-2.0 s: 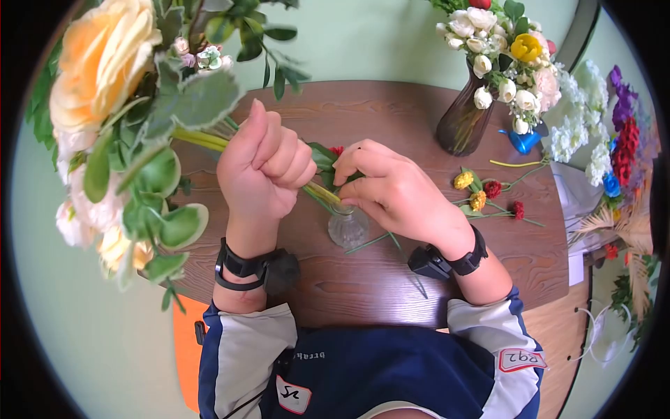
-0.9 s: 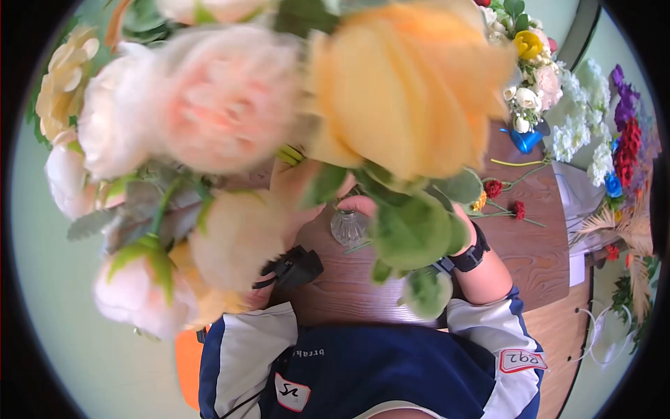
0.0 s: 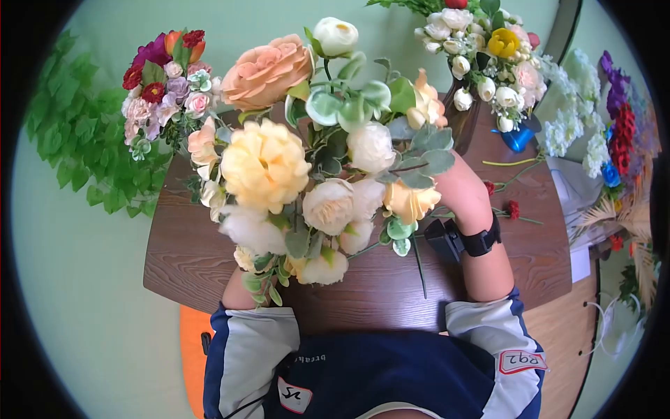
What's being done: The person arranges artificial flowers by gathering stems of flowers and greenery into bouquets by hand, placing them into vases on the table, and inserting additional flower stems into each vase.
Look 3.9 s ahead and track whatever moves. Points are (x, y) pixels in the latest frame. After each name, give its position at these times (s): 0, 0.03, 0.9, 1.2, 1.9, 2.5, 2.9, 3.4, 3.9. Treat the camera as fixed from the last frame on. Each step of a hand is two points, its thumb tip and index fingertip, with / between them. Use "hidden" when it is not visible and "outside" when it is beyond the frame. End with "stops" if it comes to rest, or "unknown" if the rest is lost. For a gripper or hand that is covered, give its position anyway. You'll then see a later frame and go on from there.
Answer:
peach, cream and yellow bouquet: (319, 168) (320, 170) (312, 168) (298, 183) (326, 192) (324, 194) (326, 194) (321, 191) (324, 187)
red flower stem with broad leaves: hidden hidden (358, 99) (473, 27) (533, 51) (595, 106) (567, 56) (453, 40) (466, 124)
left hand: (300, 126)/(311, 135) (300, 125)/(311, 134) (290, 117)/(300, 124) (292, 119)/(301, 125) (297, 118)/(306, 124) (290, 113)/(300, 118) (294, 108)/(303, 112) (299, 103)/(307, 107) (296, 99)/(305, 102)
right hand: (400, 177)/(392, 155) (400, 178)/(395, 156) (385, 150)/(389, 147) (467, 90)/(462, 88) (431, 134)/(433, 112) (464, 151)/(485, 122) (443, 144)/(455, 119) (369, 170)/(374, 169) (374, 182)/(372, 171)

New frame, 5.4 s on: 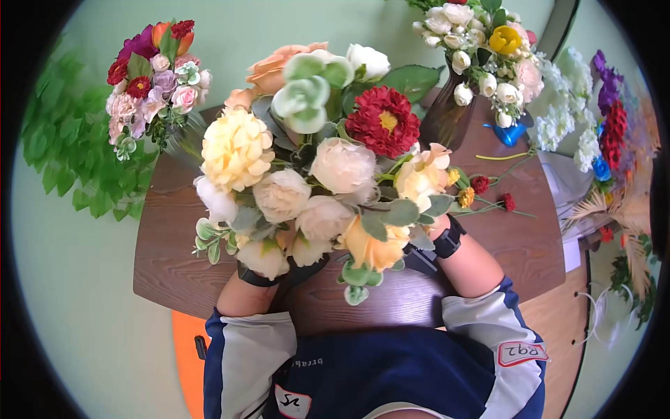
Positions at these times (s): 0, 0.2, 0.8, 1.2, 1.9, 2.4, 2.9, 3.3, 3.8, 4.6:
peach, cream and yellow bouquet: (319, 173) (312, 166) (316, 168) (313, 163) (296, 153) (308, 158) (343, 193) (345, 192) (351, 197) (352, 193)
red flower stem with broad leaves: (383, 122) (387, 108) (367, 106) (347, 88) (334, 80) (352, 88) (424, 152) (426, 151) (427, 154) (432, 152)
yellow flower stem: (452, 176) (452, 176) (452, 180) (452, 181) hidden hidden hidden (587, 65) (610, 110) (553, 51)
left hand: (318, 94)/(325, 97) (323, 93)/(330, 95) (351, 92)/(357, 93) (363, 96)/(368, 97) (350, 93)/(355, 94) (333, 92)/(338, 92) (339, 87)/(344, 87) (345, 87)/(348, 86) (344, 92)/(347, 91) (342, 97)/(345, 94)
right hand: (363, 185)/(353, 182) (366, 163)/(354, 165) (421, 206)/(396, 179) (452, 172)/(448, 170) (401, 179)/(403, 158) (382, 164)/(381, 148) (564, 124)/(559, 121) (459, 105)/(463, 98) (469, 117)/(476, 104) (461, 107)/(456, 94)

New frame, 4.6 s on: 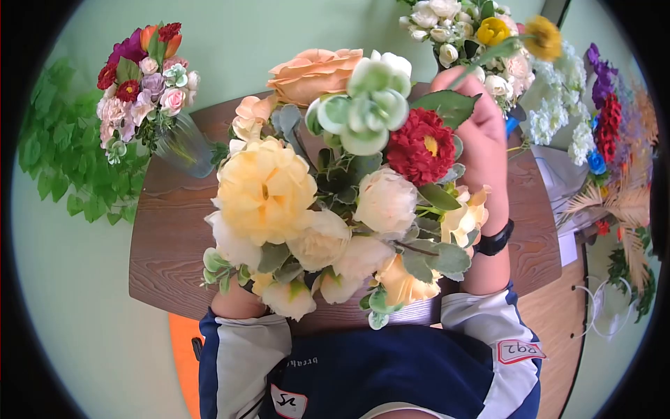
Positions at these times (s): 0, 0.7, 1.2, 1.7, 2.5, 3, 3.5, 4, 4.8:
peach, cream and yellow bouquet: (340, 191) (345, 191) (341, 193) (342, 190) (342, 188) (346, 186) (339, 189) (334, 192) (312, 169)
red flower stem with broad leaves: (421, 147) (431, 160) (425, 150) (412, 126) (414, 137) (414, 128) (406, 129) (405, 139) (351, 96)
yellow flower stem: (540, 39) (590, 45) (520, 7) outside outside (485, 13) (447, 82) (441, 131) (393, 114)
left hand: (329, 94)/(332, 91) (328, 98)/(331, 95) (324, 99)/(326, 95) (318, 88)/(321, 85) (310, 86)/(315, 76) (301, 103)/(313, 90) (295, 104)/(306, 90) (299, 135)/(308, 119) (281, 161)/(288, 145)
right hand: (445, 99)/(440, 86) (481, 105)/(474, 95) (422, 123)/(409, 98) (424, 95)/(420, 94) (405, 92)/(384, 71) (386, 130)/(370, 115) (365, 185)/(364, 165) (371, 154)/(376, 136) (401, 180)/(409, 164)

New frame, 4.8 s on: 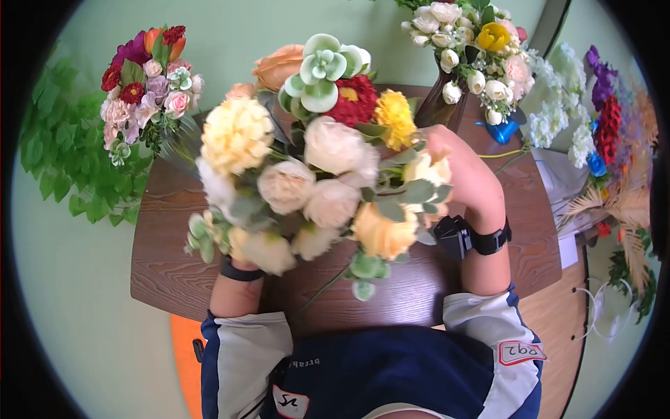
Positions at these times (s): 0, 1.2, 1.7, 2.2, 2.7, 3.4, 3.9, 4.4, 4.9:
peach, cream and yellow bouquet: (314, 173) (288, 157) (300, 159) (307, 160) (314, 160) (314, 150) (323, 158) (328, 160) (330, 164)
red flower stem with broad leaves: (353, 101) (315, 87) (332, 87) (340, 90) (352, 92) (351, 75) (356, 72) (354, 66) (366, 69)
yellow flower stem: (395, 118) (360, 91) (374, 89) (379, 90) (390, 91) (366, 67) (375, 68) (384, 69) (392, 70)
yellow flower stem: hidden (383, 96) (392, 86) (402, 74) (412, 61) hidden hidden (631, 208) (617, 206)
left hand: (284, 164)/(290, 148) (289, 191)/(293, 175) (292, 200)/(293, 165) (257, 193)/(283, 161) (262, 184)/(274, 163) (257, 179)/(270, 159) (255, 177)/(267, 159) (252, 178)/(262, 160) (250, 176)/(260, 160)
right hand: (402, 184)/(410, 168) (354, 169)/(352, 143) (357, 140)/(376, 101) (363, 159)/(359, 154) (391, 124)/(390, 125) (630, 246)/(638, 236) (545, 232)/(579, 246) (515, 158)/(534, 154) (494, 160)/(509, 151)

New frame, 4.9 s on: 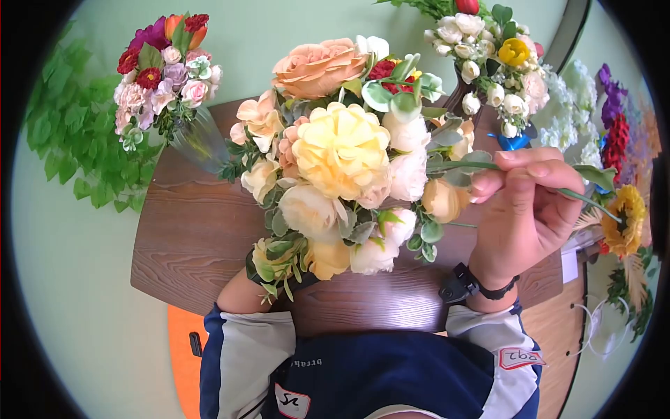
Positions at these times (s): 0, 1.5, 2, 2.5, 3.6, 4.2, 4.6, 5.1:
peach, cream and yellow bouquet: (345, 166) (364, 191) (352, 184) (362, 190) (343, 177) (350, 179) (366, 187) (352, 177)
red flower stem with broad leaves: (387, 73) (446, 121) (425, 108) (441, 111) (420, 97) (432, 101) (443, 106) (416, 85)
yellow flower stem: (412, 76) (470, 121) (442, 98) (449, 99) (442, 99) (440, 90) (449, 95) (439, 96)
yellow flower stem: (624, 220) (630, 215) (583, 185) (537, 178) (474, 177) (445, 195) (460, 198) (454, 175)
left hand: (264, 172)/(275, 156) (263, 167)/(273, 155) (261, 164)/(271, 151) (259, 163)/(268, 152) (253, 160)/(262, 150) stops
right hand: (518, 172)/(533, 165) (471, 193)/(501, 181) (424, 176)/(441, 164) (453, 172)/(468, 167) (425, 191)/(429, 176) (413, 199)/(419, 185) (421, 196)/(426, 178) (431, 171)/(441, 170)

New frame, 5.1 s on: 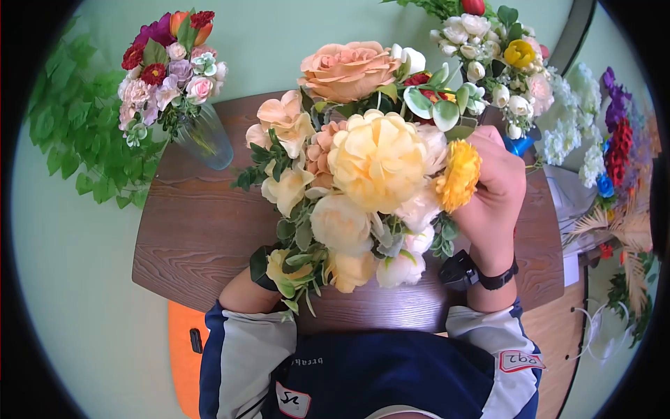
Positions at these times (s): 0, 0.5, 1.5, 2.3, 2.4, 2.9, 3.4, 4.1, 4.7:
peach, cream and yellow bouquet: (356, 176) (336, 148) (303, 128) (303, 129) (304, 130) (327, 150) (349, 156) (349, 161) (341, 157)
red flower stem with broad leaves: (421, 85) (376, 71) (322, 45) (322, 44) (325, 46) (371, 72) (396, 74) (403, 75) (390, 76)
yellow flower stem: (444, 96) (397, 71) (338, 49) (338, 49) (342, 50) (399, 78) (424, 85) (430, 87) hidden
yellow flower stem: (459, 175) (402, 111) (336, 76) (334, 75) (337, 77) (365, 117) (419, 130) (432, 130) (429, 114)
dark red flower stem: hidden hidden (445, 170) (348, 143) (366, 146) (628, 243) (622, 325) (631, 309) (617, 127)
right hand: (436, 171)/(446, 170) (479, 155)/(480, 136) (350, 223)/(342, 223) (387, 186)/(387, 180) (385, 186)/(389, 180) (602, 230)/(611, 200) (578, 320)/(601, 290) (488, 189)/(492, 171) (445, 153)/(451, 148)

